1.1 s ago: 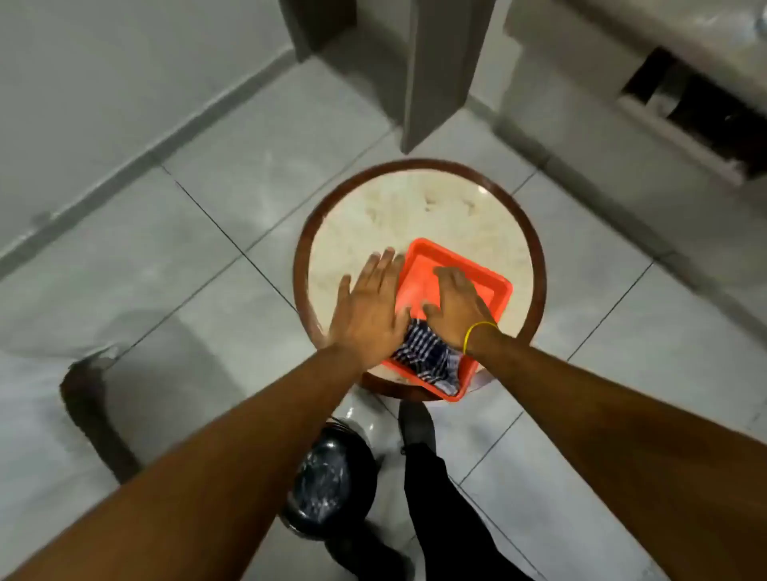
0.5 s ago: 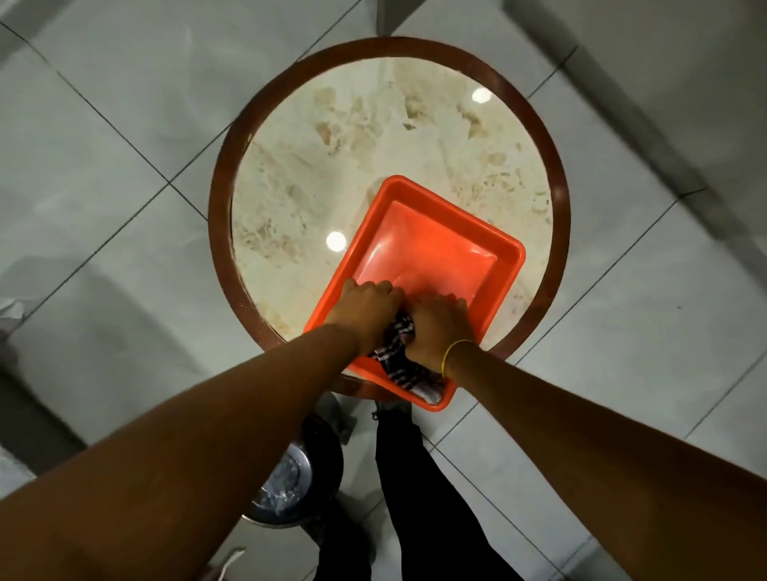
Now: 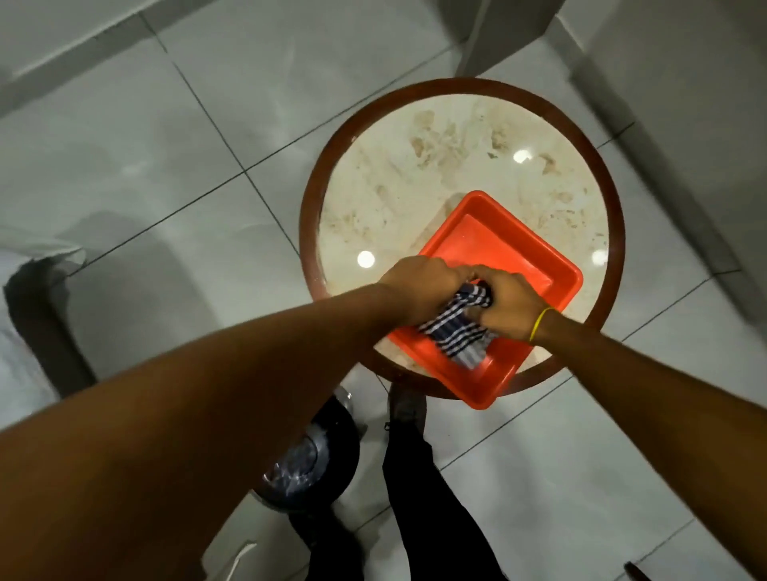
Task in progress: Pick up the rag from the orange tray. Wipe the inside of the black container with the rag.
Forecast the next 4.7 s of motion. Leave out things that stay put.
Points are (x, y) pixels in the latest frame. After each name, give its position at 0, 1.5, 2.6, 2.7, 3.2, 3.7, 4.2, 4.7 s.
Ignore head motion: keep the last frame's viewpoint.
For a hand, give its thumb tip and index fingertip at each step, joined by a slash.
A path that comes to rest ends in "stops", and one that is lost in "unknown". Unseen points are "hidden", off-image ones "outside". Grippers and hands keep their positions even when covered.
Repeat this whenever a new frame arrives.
checkered rag: (459, 323) (273, 420) (267, 455) (268, 456) (298, 498) (281, 454) (276, 379) (266, 364)
round black container: (306, 455) (289, 461) (290, 475) (288, 476) (285, 461) (281, 431) (275, 401) (270, 393)
left hand: (450, 293)/(460, 266) (212, 402)/(244, 414) (249, 410)/(248, 429) (245, 411)/(243, 432) (222, 423)/(230, 443) (208, 412)/(217, 436) (208, 423)/(217, 442) (204, 405)/(218, 408)
right hand: (470, 314)/(462, 289) (244, 432)/(253, 399) (250, 512)/(226, 486) (252, 514)/(227, 490) (324, 540)/(308, 534) (292, 494)/(263, 497) (258, 376)/(266, 345) (240, 363)/(250, 334)

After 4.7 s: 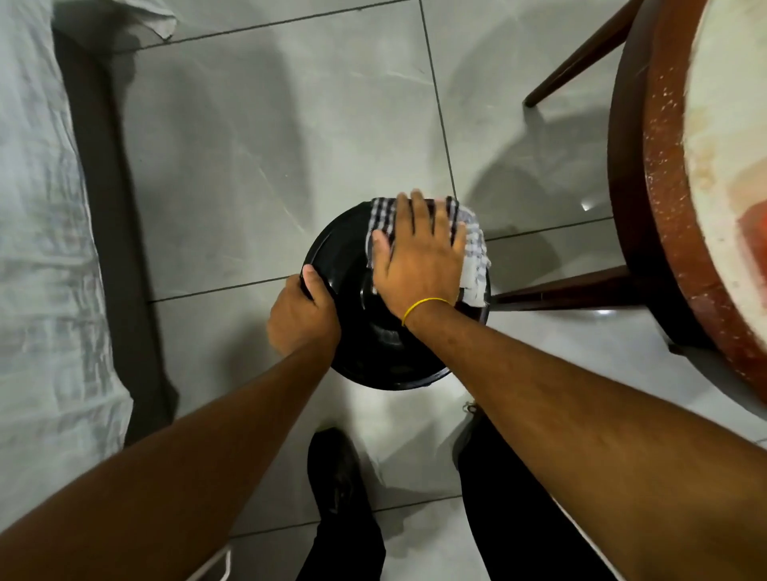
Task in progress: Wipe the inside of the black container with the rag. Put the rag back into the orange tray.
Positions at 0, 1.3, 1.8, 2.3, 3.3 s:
checkered rag: (428, 248) (445, 260) (412, 296) (378, 335) outside
round black container: (395, 296) (411, 317) (406, 320) (411, 315) hidden
left hand: (303, 270)/(309, 286) (314, 265)/(321, 302) (302, 274)/(315, 304) (311, 271)/(325, 299) outside
right hand: (382, 231)/(408, 196) (408, 234)/(438, 208) unknown

